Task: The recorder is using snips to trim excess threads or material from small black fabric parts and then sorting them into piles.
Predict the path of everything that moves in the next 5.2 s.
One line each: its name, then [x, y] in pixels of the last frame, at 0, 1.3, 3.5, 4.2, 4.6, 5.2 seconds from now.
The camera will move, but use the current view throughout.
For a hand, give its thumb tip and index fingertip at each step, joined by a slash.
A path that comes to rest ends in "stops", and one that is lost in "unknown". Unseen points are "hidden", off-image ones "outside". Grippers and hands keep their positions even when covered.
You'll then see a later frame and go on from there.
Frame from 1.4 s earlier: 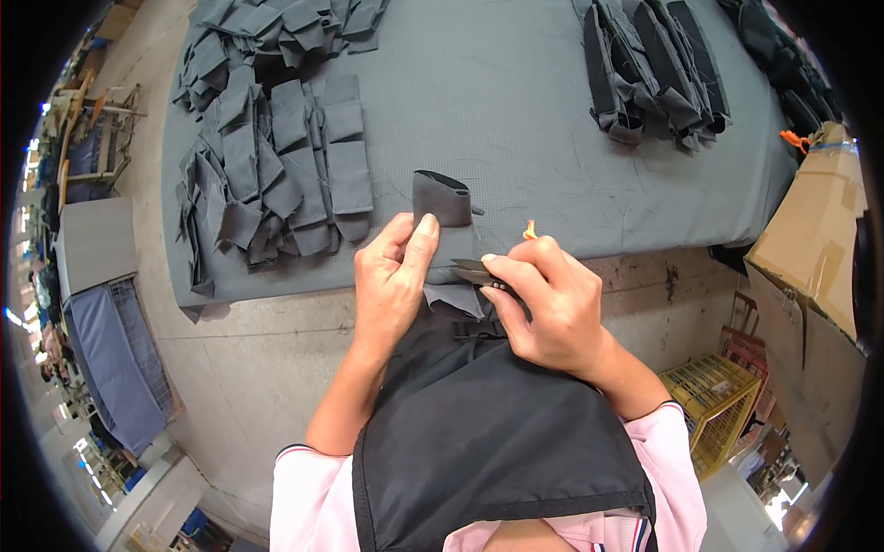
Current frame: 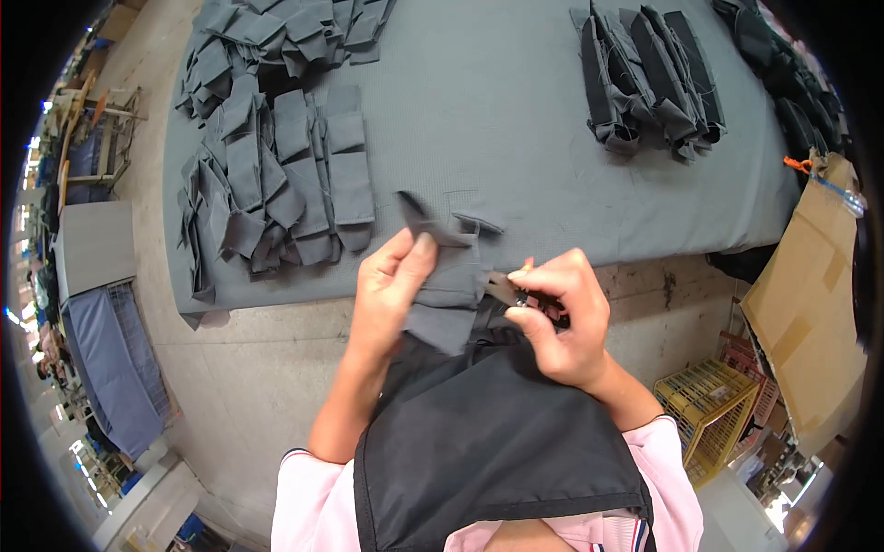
black thread snips with orange cord: [517, 294] [483, 245] [681, 110] [668, 100] [666, 91] [711, 113]
dark gray fabric strip with loops: [446, 276] [451, 232] [419, 116] stops
left hand: [423, 233]/[435, 252] [437, 220]/[434, 258] unknown
right hand: [505, 303]/[515, 275] [465, 241]/[462, 220] [667, 107]/[677, 101] [664, 105]/[672, 100] [668, 100]/[673, 98] [684, 96]/[685, 104]

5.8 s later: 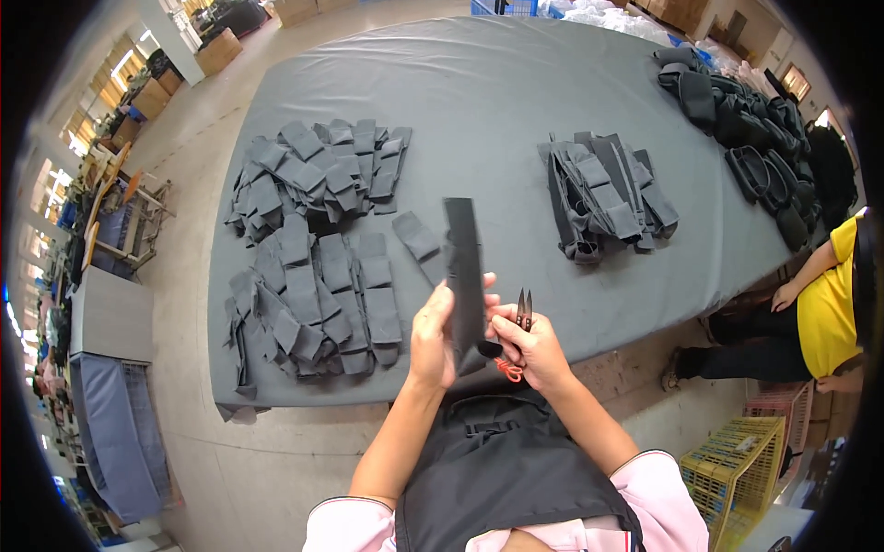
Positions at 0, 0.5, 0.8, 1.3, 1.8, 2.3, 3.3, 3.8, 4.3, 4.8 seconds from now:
black thread snips with orange cord: [524, 317] [502, 297] [499, 293] [505, 326] [490, 342] [489, 354] [489, 373] [484, 374] [484, 377] [510, 360]
dark gray fabric strip with loops: [466, 276] [467, 291] [485, 314] [466, 356] [465, 365] [460, 381] [457, 400] [459, 398] [459, 401] [464, 367]
left hand: [451, 289]/[474, 270] [465, 319]/[452, 277] [463, 313]/[466, 301] [445, 302]/[460, 325] [451, 312]/[467, 335] [462, 324]/[471, 350] [477, 340]/[486, 368] [478, 340]/[485, 368] [480, 342]/[485, 371] [464, 330]/[469, 352]
right hand: [497, 319]/[487, 313] [472, 310]/[482, 264] [507, 304]/[492, 284] [500, 335]/[504, 297] [499, 350]/[494, 326] [507, 351]/[492, 334] [500, 385]/[485, 366] [509, 372]/[492, 363] [502, 382]/[486, 375] [507, 376]/[498, 345]

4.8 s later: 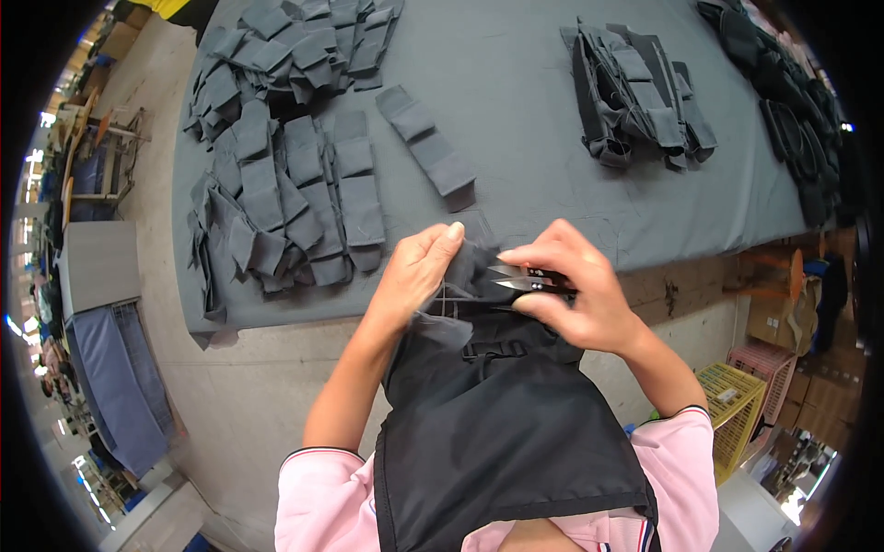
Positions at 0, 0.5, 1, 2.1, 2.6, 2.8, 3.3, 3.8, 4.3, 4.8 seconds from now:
black thread snips with orange cord: [526, 279] [533, 285] [522, 285] [497, 293] [476, 299] [474, 299] [496, 272] [500, 284] [517, 265] [484, 292]
dark gray fabric strip with loops: [463, 280] [489, 245] [491, 229] [432, 213] [433, 217] [433, 221] [434, 212] [436, 212] [444, 225] [436, 239]
left hand: [465, 233]/[470, 261] [478, 298]/[480, 240] [476, 288]/[460, 233] [387, 210]/[461, 203] [389, 212]/[463, 207] [388, 214]/[463, 209] [403, 219]/[467, 210] [406, 223]/[461, 214] [411, 229]/[458, 219] [436, 245]/[477, 228]
right hand: [520, 299]/[511, 258] [527, 270]/[517, 255] [538, 290]/[532, 266] [474, 300]/[487, 271] [486, 311]/[489, 290] [488, 311]/[490, 292] [495, 282]/[503, 260] [502, 289]/[512, 267] [516, 274]/[528, 254] [483, 297]/[488, 275]

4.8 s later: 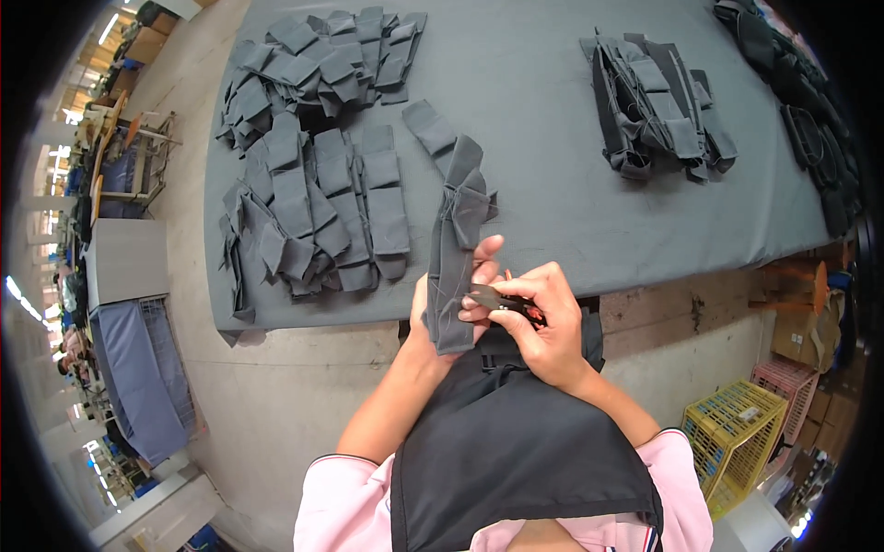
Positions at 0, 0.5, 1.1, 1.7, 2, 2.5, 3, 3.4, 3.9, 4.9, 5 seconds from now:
black thread snips with orange cord: [500, 301] [474, 299] [514, 315] [526, 248] [527, 251] [511, 262] [546, 211] [566, 243] [562, 247] [564, 275] [562, 274]
dark gray fabric strip with loops: [456, 248] [474, 248] [467, 247] [470, 269] [471, 270] [487, 276] [506, 285] [494, 304] [474, 333] [509, 310] [514, 310]
left hand: [456, 254]/[495, 238] [469, 262]/[515, 251] [441, 253]/[485, 254] [462, 254]/[481, 259] [468, 259]/[484, 265] [491, 275]/[498, 263] [505, 284]/[510, 248] [491, 246]/[524, 228] [495, 268]/[527, 263] [504, 293]/[531, 280] [506, 295]/[531, 284]
right hand: [499, 305]/[505, 284] [485, 304]/[485, 287] [480, 315]/[501, 279] [528, 261]/[532, 229] [535, 264]/[538, 241] [516, 275]/[521, 250] [527, 231]/[534, 211] [565, 252]/[567, 222] [573, 261]/[566, 239] [572, 286]/[563, 265] [571, 287]/[562, 266]

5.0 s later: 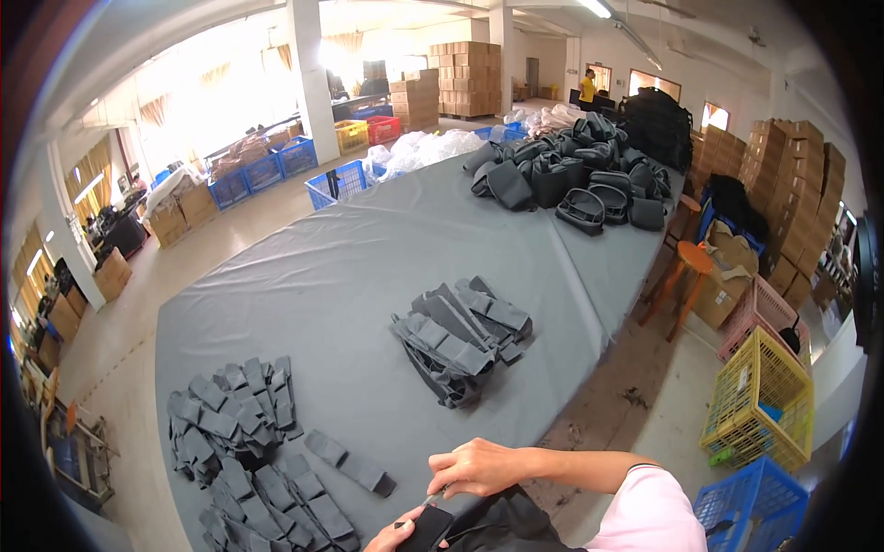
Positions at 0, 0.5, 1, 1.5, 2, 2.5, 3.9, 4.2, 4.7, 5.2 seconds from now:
black thread snips with orange cord: [438, 495] [440, 485] [448, 458] [431, 468] [427, 462] [425, 492] [435, 490] [441, 528] [443, 493] [432, 487]
dark gray fabric strip with loops: [428, 529] [415, 512] [390, 484] [398, 487] [408, 515] [410, 515] [415, 512] [415, 516] [402, 513] [409, 513]
left hand: [412, 523]/[433, 510] [423, 518]/[424, 501] [408, 493]/[393, 473] [421, 497]/[380, 472] [407, 506]/[412, 500] [415, 508]/[414, 502] [421, 509]/[419, 502] [404, 511]/[406, 505] [401, 512]/[399, 497] [411, 519]/[404, 498]
right hand: [450, 498]/[434, 492] [442, 495]/[430, 487] [445, 469]/[440, 457] [419, 473]/[422, 465] [419, 474]/[419, 457] [437, 496]/[428, 484] [426, 502]/[423, 489] [442, 520]/[425, 515] [437, 503]/[429, 485] [438, 491]/[428, 477]

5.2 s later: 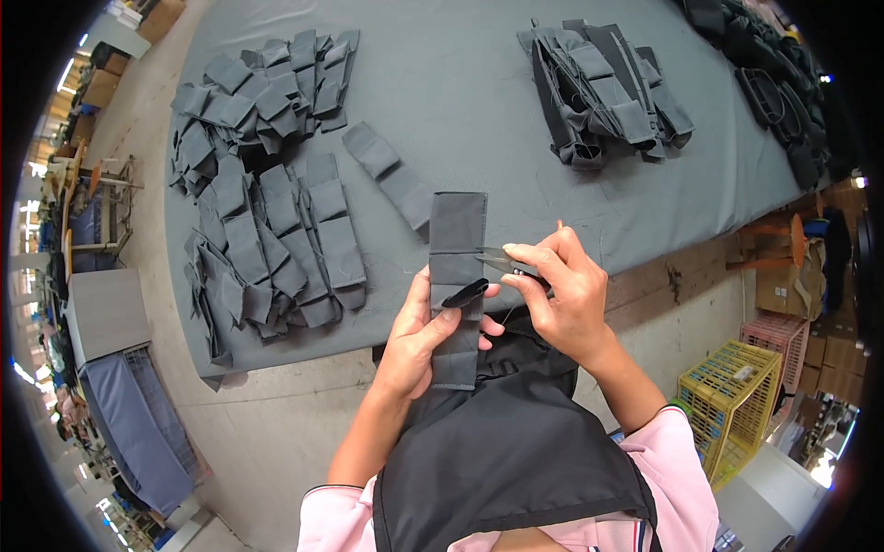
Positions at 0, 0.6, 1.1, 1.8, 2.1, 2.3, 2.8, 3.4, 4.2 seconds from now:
black thread snips with orange cord: [511, 265] [483, 267] [473, 268] [468, 263] [473, 263] [482, 268] [516, 294] [477, 316] [477, 319]
dark gray fabric strip with loops: [457, 288] [471, 294] [469, 293] [466, 294] [468, 293] [468, 294] [453, 288] [428, 276] [426, 275]
left hand: [460, 303]/[457, 260] [475, 309]/[461, 255] [476, 311]/[455, 258] [474, 310]/[453, 261] [474, 313]/[454, 261] [475, 313]/[452, 256] [459, 299]/[440, 254] [437, 305]/[412, 243] [444, 311]/[405, 243]
right hand: [513, 273]/[516, 248] [508, 274]/[494, 244] [498, 284]/[486, 254] [501, 284]/[483, 252] [506, 283]/[487, 254] [501, 279]/[489, 251] [516, 302]/[512, 275] [493, 330]/[491, 304] [497, 335]/[492, 304]

